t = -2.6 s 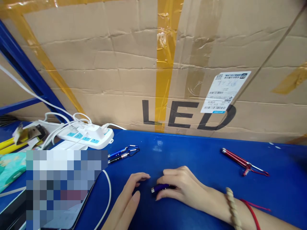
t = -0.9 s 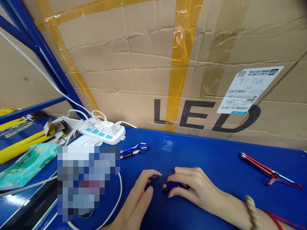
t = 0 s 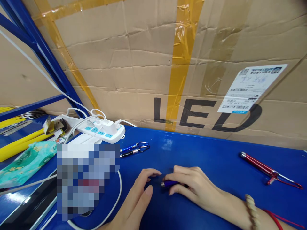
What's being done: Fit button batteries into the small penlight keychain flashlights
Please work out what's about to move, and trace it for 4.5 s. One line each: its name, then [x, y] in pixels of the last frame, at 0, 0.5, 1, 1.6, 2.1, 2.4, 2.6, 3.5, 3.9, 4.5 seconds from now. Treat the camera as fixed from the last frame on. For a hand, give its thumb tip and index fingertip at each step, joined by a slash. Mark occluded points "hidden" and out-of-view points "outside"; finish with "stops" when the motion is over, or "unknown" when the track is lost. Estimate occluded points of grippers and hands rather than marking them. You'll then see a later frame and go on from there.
left hand: [151, 180]/[161, 175] [150, 182]/[158, 174] [150, 179]/[160, 174] [150, 181]/[159, 175] [151, 180]/[159, 174] [151, 180]/[159, 175] [150, 181]/[159, 175] [152, 178]/[159, 175] [152, 174]/[159, 174] [152, 180]/[160, 173]
right hand: [168, 190]/[162, 184] [168, 188]/[162, 182] [165, 197]/[165, 188] [168, 189]/[162, 182] [167, 194]/[163, 186] [170, 185]/[163, 186] [166, 200]/[165, 188] [168, 195]/[163, 185] [168, 196]/[163, 185] [168, 199]/[165, 189]

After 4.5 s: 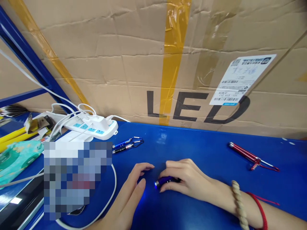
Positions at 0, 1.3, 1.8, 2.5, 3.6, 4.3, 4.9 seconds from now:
purple penlight keychain flashlight: [166, 181] [163, 180] [165, 178] [223, 175] [262, 165] [248, 170] [248, 170]
black penlight keychain flashlight: [128, 147] [128, 147] [128, 147] [128, 147] [158, 185] [146, 175] [157, 176]
left hand: [144, 175]/[153, 167] [144, 176]/[151, 168] [141, 167]/[145, 157] [137, 168]/[134, 149] [147, 185]/[155, 170] [146, 173]/[152, 173] [153, 206]/[157, 184]
right hand: [160, 192]/[158, 182] [160, 192]/[155, 181] [159, 177]/[152, 172] [216, 176]/[210, 170] [227, 153]/[216, 138] [149, 177]/[147, 176] [150, 174]/[143, 175]

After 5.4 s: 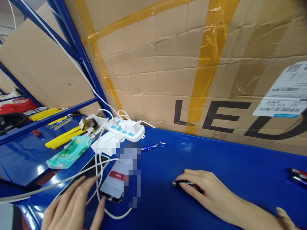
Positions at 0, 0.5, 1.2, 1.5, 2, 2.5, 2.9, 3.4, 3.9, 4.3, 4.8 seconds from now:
black penlight keychain flashlight: [186, 184] [184, 188] [180, 205] [179, 210] [168, 205] [171, 199] [173, 188] [179, 182] [188, 200] [185, 196] [181, 193]
right hand: [180, 182]/[174, 185] [181, 186]/[173, 183] [182, 199]/[173, 192] [182, 204]/[174, 196] [181, 206]/[171, 196] [180, 202]/[171, 191] [182, 191]/[174, 183] [183, 186]/[172, 175] [181, 200]/[177, 191] [182, 196]/[176, 186] [182, 192]/[173, 183]

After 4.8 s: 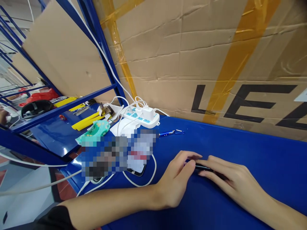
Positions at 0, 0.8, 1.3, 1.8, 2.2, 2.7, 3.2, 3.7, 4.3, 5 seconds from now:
black penlight keychain flashlight: [207, 169] [220, 170] [221, 171] [219, 171] [221, 169] [220, 169] [222, 172] [223, 172] [228, 173] outside
left hand: [192, 159]/[203, 158] [195, 158]/[204, 159] [196, 159]/[205, 160] [198, 159]/[206, 160] [196, 158]/[206, 160] [196, 159]/[204, 159] [198, 159]/[205, 160] [198, 160]/[205, 160] [197, 158]/[204, 159] [192, 151]/[197, 154]
right hand: [203, 171]/[192, 164] [203, 172]/[193, 164] [202, 174]/[193, 165] [204, 172]/[192, 164] [203, 169]/[195, 163] [203, 173]/[193, 164] [201, 177]/[196, 171] [204, 176]/[193, 168] [200, 175]/[192, 164] outside

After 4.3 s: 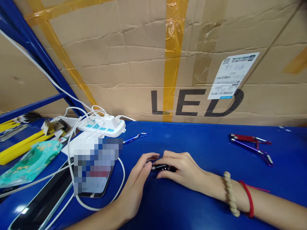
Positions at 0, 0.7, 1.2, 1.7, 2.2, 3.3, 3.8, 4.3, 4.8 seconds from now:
black penlight keychain flashlight: [164, 167] [223, 156] [236, 150] [247, 145] hidden [246, 148] stops
blue penlight keychain flashlight: [135, 138] [135, 138] [135, 138] [135, 138] [135, 138] [144, 144] [163, 164] [164, 164] [165, 169]
left hand: [151, 159]/[160, 157] [150, 153]/[157, 154] [150, 153]/[156, 155] [150, 159]/[158, 156] [142, 153]/[139, 140] [138, 151]/[144, 152] [157, 163]/[159, 164] [157, 162]/[159, 163] [161, 168]/[162, 168]
right hand: [155, 174]/[151, 165] [222, 157]/[221, 154] unknown

